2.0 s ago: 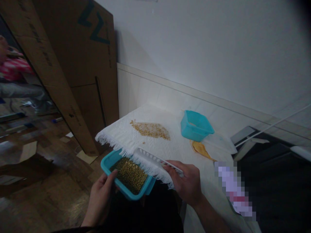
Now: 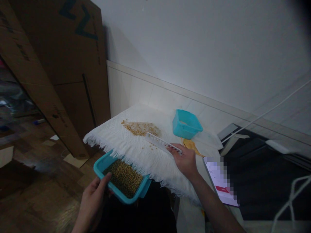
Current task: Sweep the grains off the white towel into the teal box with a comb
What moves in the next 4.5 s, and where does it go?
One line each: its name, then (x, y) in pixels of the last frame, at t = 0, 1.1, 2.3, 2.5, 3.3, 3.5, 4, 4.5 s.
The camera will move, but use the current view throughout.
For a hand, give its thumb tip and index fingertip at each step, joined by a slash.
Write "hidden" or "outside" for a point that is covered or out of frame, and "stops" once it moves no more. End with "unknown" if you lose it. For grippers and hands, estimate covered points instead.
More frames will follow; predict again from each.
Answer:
white plastic comb: (163, 144) (172, 157) (154, 147) (150, 159) (168, 142) (166, 143) (161, 143) (161, 144)
right hand: (169, 146)/(166, 146) (177, 160)/(174, 161) (160, 151)/(156, 151) (157, 159)/(153, 160) (172, 144)/(171, 145) (171, 145)/(169, 145) (166, 146)/(164, 146) (166, 146)/(164, 147)

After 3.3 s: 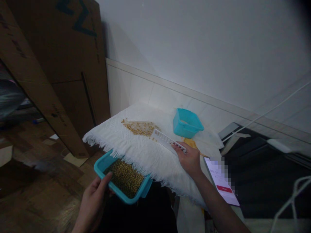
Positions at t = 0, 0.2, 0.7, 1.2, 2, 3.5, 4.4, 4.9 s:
white plastic comb: (169, 141) (167, 142) (162, 143) (162, 144) (154, 158) (155, 136) (149, 140) (148, 141)
right hand: (174, 144)/(172, 145) (172, 144)/(170, 145) (168, 145)/(165, 145) (167, 146)/(165, 146) (164, 157)/(159, 157) (160, 140)/(158, 139) (154, 143)/(152, 143) (154, 144)/(151, 144)

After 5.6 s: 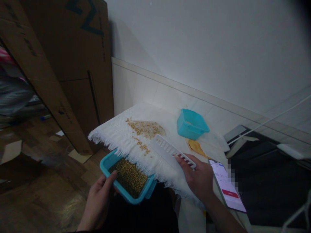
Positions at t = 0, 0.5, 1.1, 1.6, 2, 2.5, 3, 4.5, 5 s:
teal plastic box with grains: (128, 177) (129, 177) (129, 176) (128, 177) (126, 176) (126, 176) (124, 175) (119, 170) (116, 168)
white plastic comb: (173, 152) (174, 162) (169, 163) (168, 156) (164, 157) (165, 154) (160, 153) (153, 143) (146, 139)
left hand: (117, 171)/(117, 180) (117, 172)/(117, 179) (118, 171)/(117, 179) (118, 171)/(117, 180) (116, 170)/(115, 179) (116, 170)/(115, 177) (115, 170)/(112, 181) (108, 162)/(108, 169) (107, 159)/(106, 167)
right hand: (178, 155)/(176, 157) (179, 165)/(176, 165) (174, 166)/(170, 168) (173, 161)/(169, 162) (169, 161)/(164, 162) (169, 157)/(166, 158) (167, 155)/(163, 157) (156, 149)/(155, 150) (150, 141)/(148, 143)

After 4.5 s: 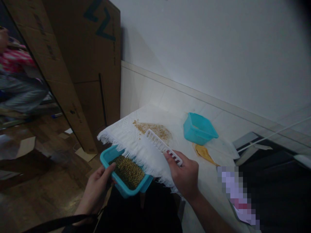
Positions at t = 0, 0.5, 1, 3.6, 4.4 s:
teal plastic box with grains: (126, 172) (124, 169) (121, 167) (130, 178) (135, 182)
white plastic comb: (162, 147) (154, 142) (152, 148) (168, 146) (174, 150)
left hand: (116, 163)/(116, 170) (116, 160)/(114, 167) (112, 158)/(110, 165) (121, 166)/(119, 173) (126, 169)/(125, 178)
right hand: (166, 153)/(164, 154) (159, 145)/(157, 146) (159, 151)/(156, 152) (174, 152)/(171, 152) (180, 155)/(177, 157)

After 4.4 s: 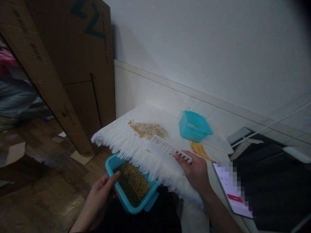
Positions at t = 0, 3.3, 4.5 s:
white plastic comb: (169, 150) (166, 134) (185, 148)
right hand: (175, 154)/(172, 156) (173, 136)/(171, 136) (191, 152)/(188, 153)

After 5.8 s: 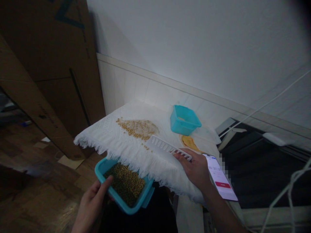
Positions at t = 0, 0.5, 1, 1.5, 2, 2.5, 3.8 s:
white plastic comb: (168, 149) (166, 151) (167, 140) (165, 143) (161, 142) (157, 146) (165, 139)
right hand: (175, 152)/(173, 154) (173, 154)/(170, 155) (173, 143)/(172, 144) (172, 144)/(170, 145) (166, 143)/(164, 144) (164, 148)/(161, 149) (170, 141)/(169, 142)

